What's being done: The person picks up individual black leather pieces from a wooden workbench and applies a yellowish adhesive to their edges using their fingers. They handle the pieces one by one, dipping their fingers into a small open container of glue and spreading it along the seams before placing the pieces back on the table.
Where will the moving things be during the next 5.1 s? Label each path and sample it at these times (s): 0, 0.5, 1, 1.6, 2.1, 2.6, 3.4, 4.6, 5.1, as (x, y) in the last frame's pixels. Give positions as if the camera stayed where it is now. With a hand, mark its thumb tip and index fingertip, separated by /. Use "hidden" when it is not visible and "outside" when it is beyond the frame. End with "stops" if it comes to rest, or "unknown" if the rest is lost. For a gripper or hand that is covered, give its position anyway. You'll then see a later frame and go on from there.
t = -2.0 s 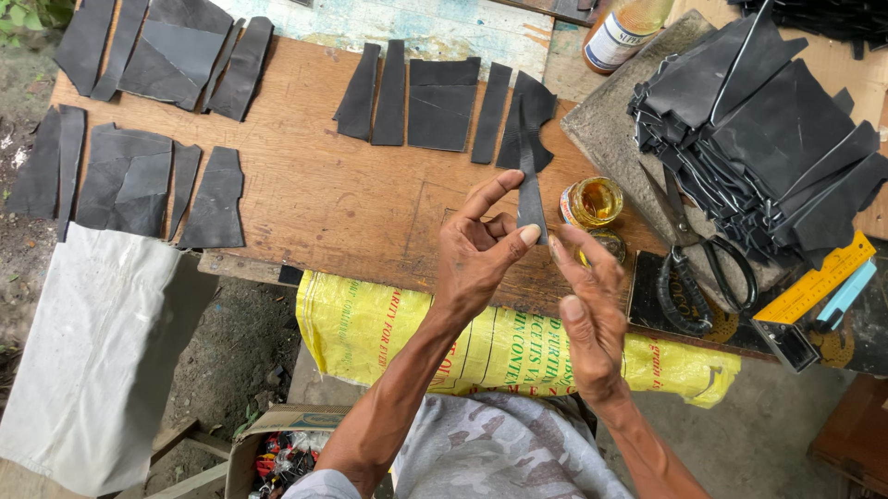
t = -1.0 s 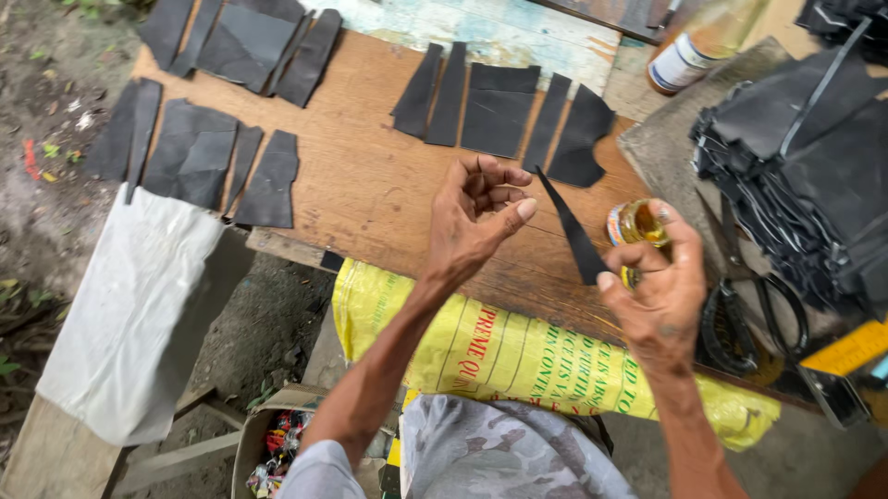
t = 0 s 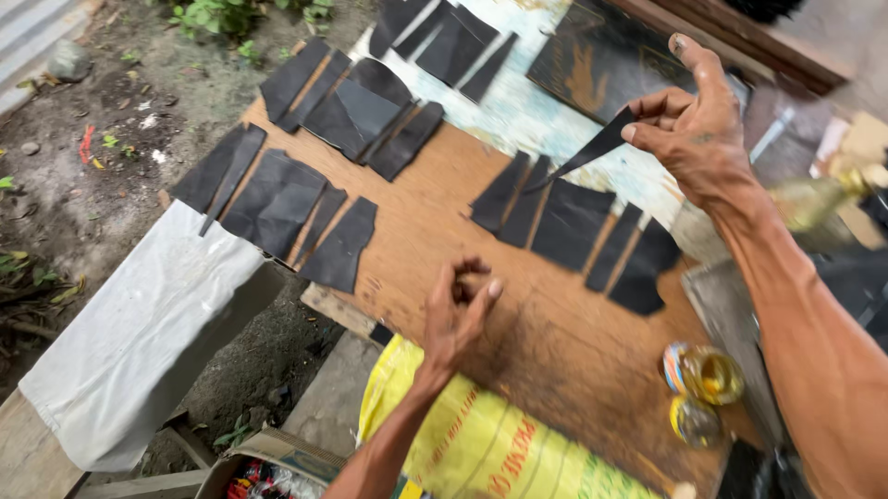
thin tapered black leather strip: (598, 146) (504, 58) stops
left hand: (496, 285)/(481, 262) (477, 279)/(466, 258) (485, 262)/(473, 230) (459, 146)/(458, 83) (467, 134)/(465, 82) (497, 148)/(499, 119) (809, 327)/(863, 315) outside outside
right hand: (627, 132)/(677, 35) (519, 18)/outside (513, 24)/outside (503, 51)/outside outside outside outside outside outside

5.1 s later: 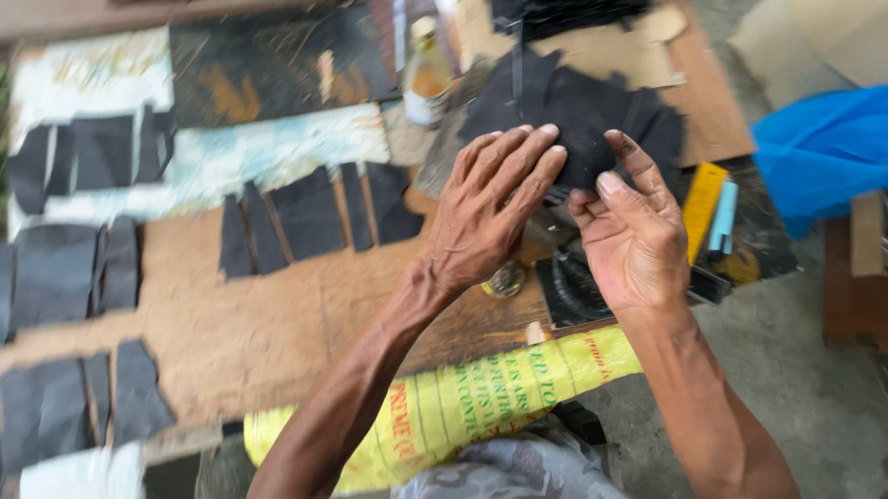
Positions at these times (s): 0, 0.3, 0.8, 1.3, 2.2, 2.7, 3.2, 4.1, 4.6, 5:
wide notched black leather piece: (576, 139) (381, 221) (383, 279) (395, 287) (417, 315) (420, 314) (411, 301) (414, 296) (380, 276) (379, 271)
left hand: (532, 192)/(560, 142) (339, 238)/(327, 209) (375, 295)/(356, 262) (389, 298)/(386, 271) (398, 338)/(390, 277) (401, 337)/(396, 277) (396, 325)/(381, 265) (400, 324)/(382, 259) (388, 308)/(359, 265) (391, 327)/(355, 264)
right hand: (607, 179)/(615, 133) (480, 253)/(452, 230) (482, 255)/(448, 254) (487, 249)/(458, 253) (414, 305)/(400, 267) (414, 307)/(400, 257) (419, 336)/(405, 304) (421, 332)/(404, 283) (491, 262)/(454, 248) (481, 247)/(447, 244)

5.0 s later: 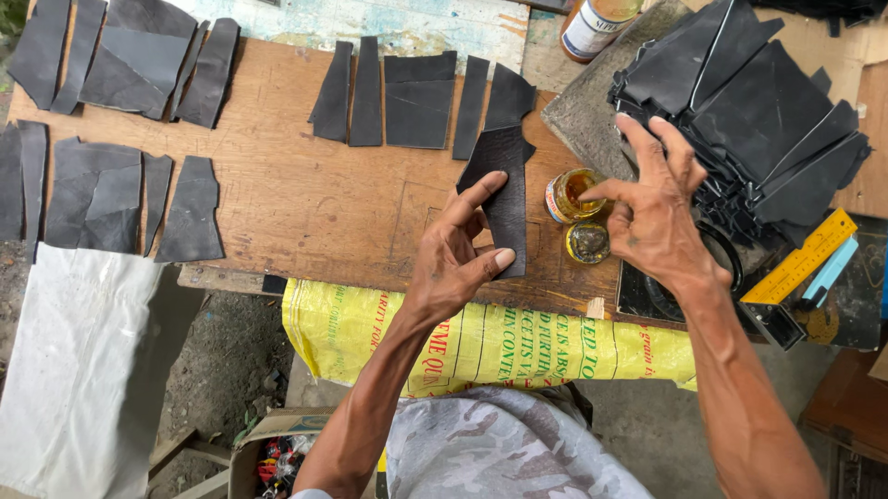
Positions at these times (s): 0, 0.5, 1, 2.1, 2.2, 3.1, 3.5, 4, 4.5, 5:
wide notched black leather piece: (499, 194) (521, 189) (528, 188) (513, 183) (520, 186) (481, 212) outside (338, 32) outside outside
left hand: (518, 257)/(501, 177) (531, 264)/(518, 174) (537, 266)/(524, 174) (528, 251)/(508, 164) (531, 257)/(519, 169) (414, 231)/(425, 209) (309, 29)/outside (291, 24)/(289, 28) outside outside
right hand: (618, 213)/(584, 194) (579, 233)/(578, 202) (563, 267)/(556, 234) (571, 285)/(550, 267) (568, 285)/(551, 258) (514, 229)/(559, 149) (465, 90)/(543, 13) (461, 144)/(512, 78) (463, 173)/(501, 105) (516, 166)/(530, 121)

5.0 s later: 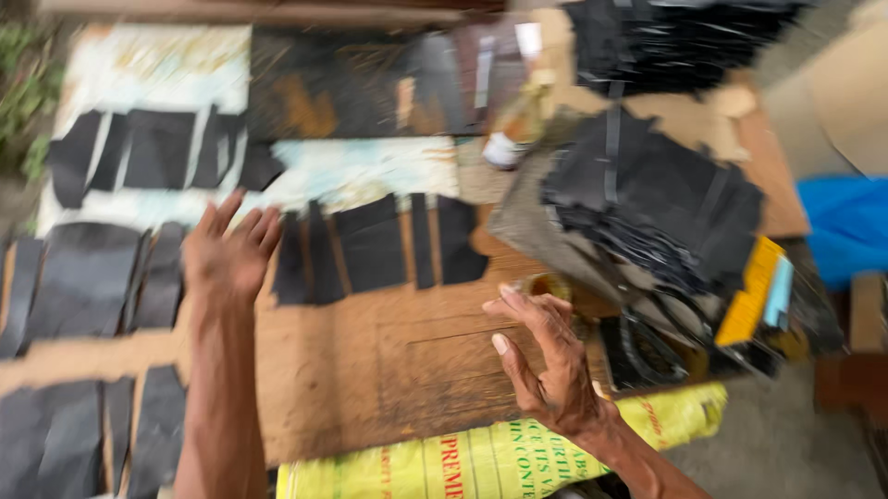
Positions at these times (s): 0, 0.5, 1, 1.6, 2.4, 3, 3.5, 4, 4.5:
triangular black leather piece: (583, 166) (583, 166) (583, 166) (583, 166) (583, 166) (604, 163) (610, 157) (576, 242) (537, 300)
left hand: (205, 200)/(242, 188) (653, 156)/(629, 113) (684, 173)/(667, 121) (757, 219)/(784, 191) (648, 167)/(643, 133) (615, 179)/(602, 150) (620, 168)/(619, 144) (576, 296)/(591, 264) (549, 345)/(539, 307)
right hand: (506, 332)/(508, 292) (819, 261)/outside (804, 242)/(876, 213) (803, 248)/(884, 212) (770, 196)/(839, 147) (655, 184)/(728, 120) (664, 179)/(728, 123) (653, 241)/(663, 196) (572, 309)/(587, 254)

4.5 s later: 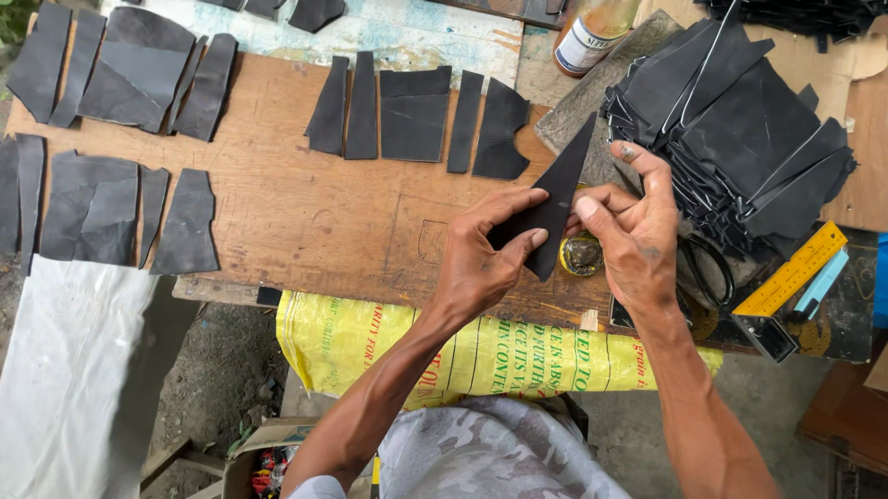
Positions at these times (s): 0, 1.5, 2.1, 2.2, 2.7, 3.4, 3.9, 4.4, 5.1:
triangular black leather piece: (545, 211) (484, 231) (481, 235) (479, 236) (477, 241) (515, 256) (513, 255) (521, 257) (503, 230)
left hand: (540, 236)/(542, 192) (484, 261)/(477, 214) (479, 259)/(471, 217) (477, 260)/(471, 220) (471, 269)/(470, 219) (506, 288)/(512, 231) (507, 286)/(510, 229) (515, 290)/(518, 231) (515, 291)/(496, 200)
right hand: (577, 205)/(613, 152) (598, 234)/(563, 212) (614, 227)/(584, 225) (615, 228)/(585, 226) (608, 218)/(576, 221) (548, 260)/(545, 211) (541, 268)/(542, 216) (561, 236)/(557, 179) (533, 293)/(531, 241)

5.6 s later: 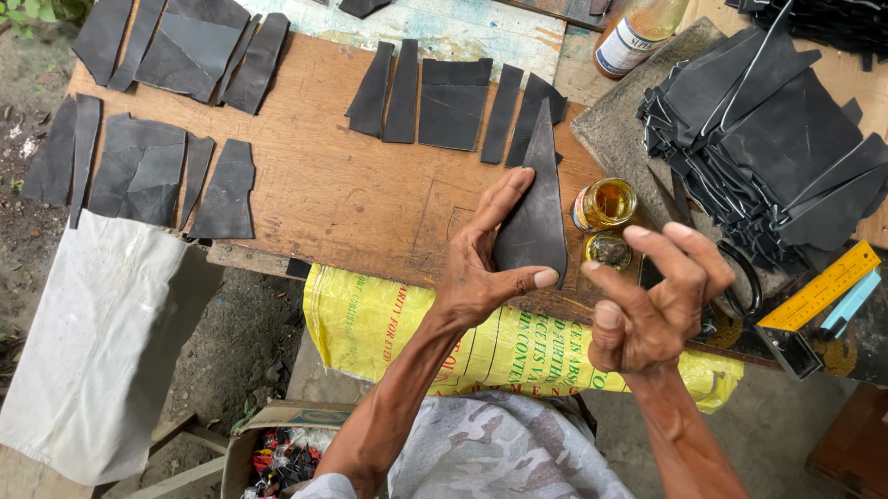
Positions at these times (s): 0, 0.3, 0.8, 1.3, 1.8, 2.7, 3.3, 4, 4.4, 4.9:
triangular black leather piece: (534, 215) (522, 204) (517, 201) (523, 202) (518, 197) (559, 243) (537, 229) (440, 186) outside outside
left hand: (557, 284)/(529, 173) (549, 271)/(513, 167) (546, 266)/(507, 167) (554, 266)/(513, 162) (547, 259)/(507, 158) (547, 301)/(563, 207) (548, 293)/(539, 188) (470, 221)/(414, 155) outside outside
right hand: (594, 301)/(587, 254) (627, 256)/(609, 238) (644, 232)/(614, 216) (569, 271)/(561, 230) (573, 271)/(556, 241) (596, 238)/(602, 189) (558, 286)/(575, 222) (519, 275)/(492, 234) (523, 256)/(507, 223) (509, 249)/(495, 222)

